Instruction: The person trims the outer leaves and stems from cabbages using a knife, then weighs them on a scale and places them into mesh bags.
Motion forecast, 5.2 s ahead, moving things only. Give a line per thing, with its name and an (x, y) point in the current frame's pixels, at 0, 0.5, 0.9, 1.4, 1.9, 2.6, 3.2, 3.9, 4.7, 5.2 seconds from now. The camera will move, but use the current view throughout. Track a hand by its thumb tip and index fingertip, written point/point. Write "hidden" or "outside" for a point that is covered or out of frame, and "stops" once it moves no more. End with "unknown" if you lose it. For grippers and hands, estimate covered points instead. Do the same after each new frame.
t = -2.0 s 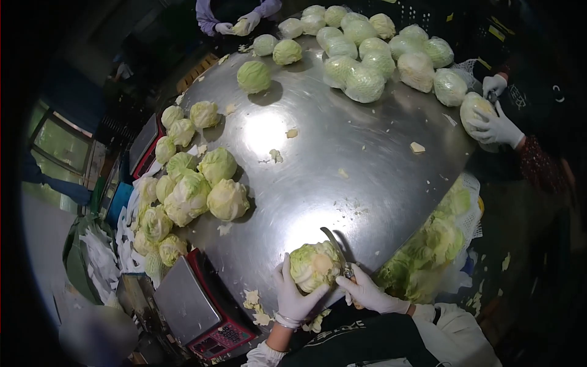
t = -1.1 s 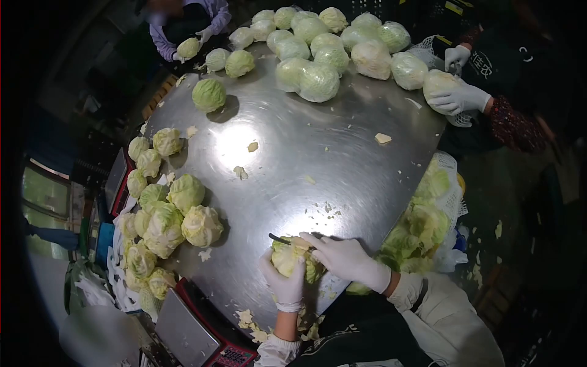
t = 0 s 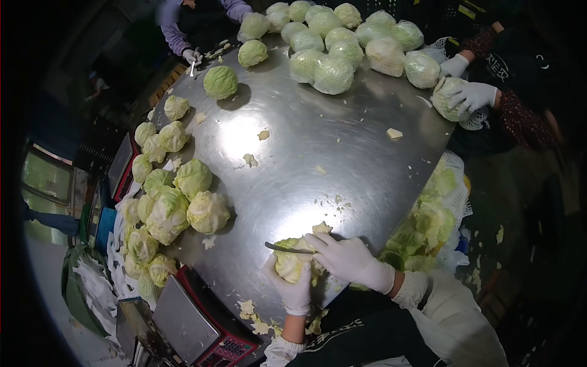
curved knife: (295, 250) (295, 254) (299, 241) (320, 251) (307, 252) (340, 211) (293, 273) (326, 285) (312, 290) (353, 285)
pale green cabbage: (295, 261) (299, 267) (302, 264) (292, 285) (298, 278) (292, 282) (283, 290) (307, 306) (311, 302) (314, 300)
left hand: (309, 263)/(276, 254) (311, 275)/(276, 265) (322, 273)/(286, 264) (300, 299)/(270, 292) (303, 294)/(272, 284) (299, 297)/(268, 288) (299, 303)/(260, 287) (313, 327)/(280, 294) (330, 316)/(288, 294) (337, 314)/(291, 293)
right hand: (320, 255)/(314, 233) (325, 261)/(320, 234) (323, 254)/(316, 232) (313, 262)/(314, 229) (325, 268)/(315, 248) (336, 244)/(337, 229) (313, 286)/(303, 275) (329, 304)/(324, 272) (327, 309)/(320, 280) (349, 295)/(345, 269)

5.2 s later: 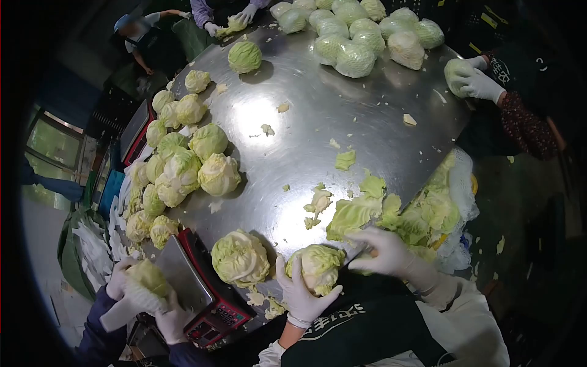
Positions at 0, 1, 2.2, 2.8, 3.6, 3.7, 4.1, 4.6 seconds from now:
curved knife: (358, 252) (348, 230) (374, 220) (358, 243) (328, 253) (321, 248) (306, 247) (298, 222)
pale green cabbage: (316, 269) (278, 278) (130, 216) (139, 219) stops
large pale green cabbage: (240, 258) (240, 258) (240, 258) (232, 264) (296, 269) (292, 263) (295, 240) (297, 232)
left hand: (337, 286)/(294, 256) (273, 277)/(294, 257) (134, 204)/(122, 226) (246, 270)/(210, 237) (296, 283)/(269, 244) (289, 274)/(262, 240) (307, 251)/(270, 230) (313, 241)/(277, 229)
right hand: (353, 262)/(351, 235) (349, 259)/(346, 255) (371, 245)/(373, 243) (360, 256)/(362, 240) (353, 272)/(348, 254) (346, 269)/(341, 251) (335, 263)/(322, 239) (326, 237)/(316, 213)

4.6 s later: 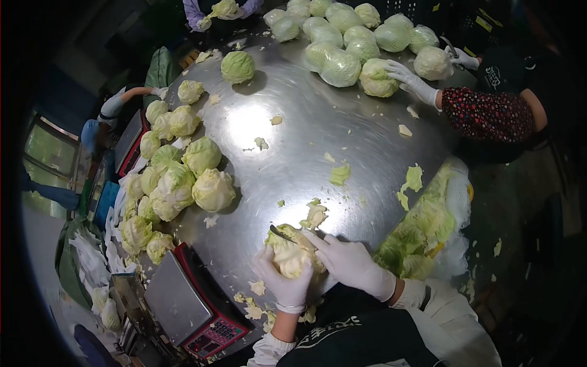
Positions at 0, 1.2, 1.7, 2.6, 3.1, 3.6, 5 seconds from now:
curved knife: (293, 240) (332, 212) (348, 218) (316, 272) (320, 206) (343, 237) (316, 251)
large pale green cabbage: (293, 251) (287, 290) (296, 289) (309, 269) (316, 270) (298, 273) (313, 257)
left hand: (309, 259)/(273, 248) (280, 318)/(259, 290) (298, 302)/(264, 272) (321, 278)/(284, 256) (325, 281)/(290, 259) (288, 278)/(265, 256) (327, 269)/(291, 243)
right hand: (322, 255)/(312, 231) (348, 226)/(342, 213) (352, 248)/(357, 215) (342, 286)/(335, 258) (343, 226)/(339, 208) (346, 246)/(350, 211) (344, 262)/(338, 235)

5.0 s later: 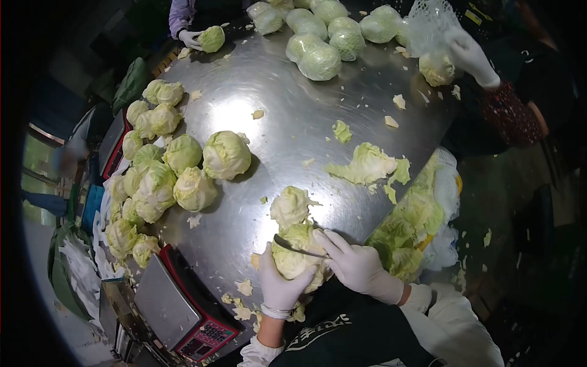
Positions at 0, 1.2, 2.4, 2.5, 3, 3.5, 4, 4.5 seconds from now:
curved knife: (301, 250) (325, 242) (304, 244) (296, 241) (380, 180) (300, 244) (351, 204) (268, 265)
large pale green cabbage: (299, 256) (295, 271) (292, 271) (291, 271) (290, 273) (291, 271) (262, 288) (254, 293)
left hand: (313, 268)/(275, 242) (310, 294)/(263, 260) (302, 296)/(260, 258) (300, 297)/(259, 258) (297, 300)/(257, 262) (312, 291)/(254, 254) (280, 306)/(243, 272) (243, 303)/(219, 279)
right hand: (330, 261)/(323, 233) (334, 252)/(323, 238) (318, 260)/(316, 243) (313, 255)/(316, 246) (369, 208)/(369, 207) (312, 262)/(313, 252) (340, 216)/(344, 196) (285, 280)/(281, 264)

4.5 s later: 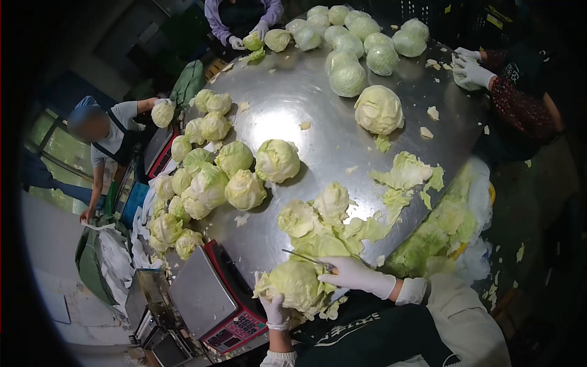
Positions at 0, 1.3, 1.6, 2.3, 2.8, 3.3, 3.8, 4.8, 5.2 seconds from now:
curved knife: (310, 260) (309, 239) (330, 228) (364, 226) (367, 236) (400, 251) (351, 250) (377, 209) (324, 262)
large pale green cabbage: (293, 286) (295, 259) (291, 258) (175, 189) (172, 181) stops
round green cabbage: (277, 161) (277, 161) (277, 161) (277, 161) (278, 161) (310, 226) (344, 253) (317, 274) (343, 280)
left hand: (282, 294)/(261, 272) (267, 271)/(283, 253) (258, 269)/(276, 251) (156, 191)/(168, 192) (279, 185)/(274, 143) (308, 233)/(290, 203) (365, 266)/(334, 239) (318, 290)/(293, 270) (357, 289)/(335, 267)
right hand: (325, 275)/(323, 260) (319, 276)/(322, 250) (320, 273)/(324, 262) (367, 253)/(373, 251) (380, 255)/(386, 247) (397, 261)/(401, 248) (377, 270)/(371, 245) (388, 227)/(385, 213) (351, 272)/(348, 248)

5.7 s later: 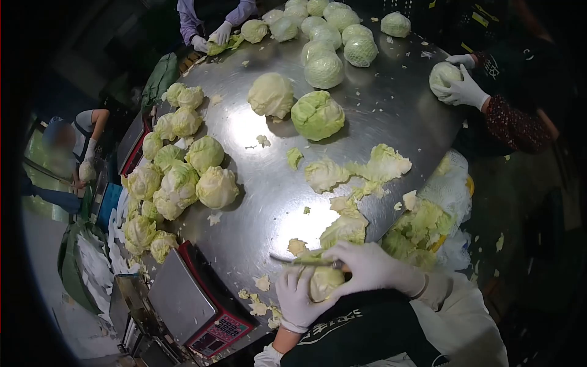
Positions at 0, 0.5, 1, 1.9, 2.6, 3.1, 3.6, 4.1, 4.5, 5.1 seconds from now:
curved knife: (305, 261) (344, 218) (300, 228) (350, 211) (323, 238) (339, 238) (372, 182) (329, 243) (340, 196) (372, 219)
round green cabbage: (323, 280) (326, 277) (289, 284) (313, 287) (317, 254) (336, 244) (334, 254) (328, 253) (335, 260) (318, 263)
left hand: (335, 294)/(314, 269) (337, 295)/(324, 262) (297, 313)/(273, 275) (287, 281)/(308, 269) (337, 275)/(305, 247) (356, 260)/(325, 237) (347, 268)/(319, 250) (344, 266)/(311, 250) (352, 274)/(326, 259) (326, 271)/(297, 251)
right hand: (336, 280)/(336, 254) (355, 246)/(358, 245) (315, 248)/(318, 234) (339, 229)/(340, 223) (344, 258)/(344, 227) (361, 254)/(361, 225) (380, 203)/(375, 188) (352, 257)/(349, 229) (356, 212)/(355, 210) (390, 232)/(387, 215)

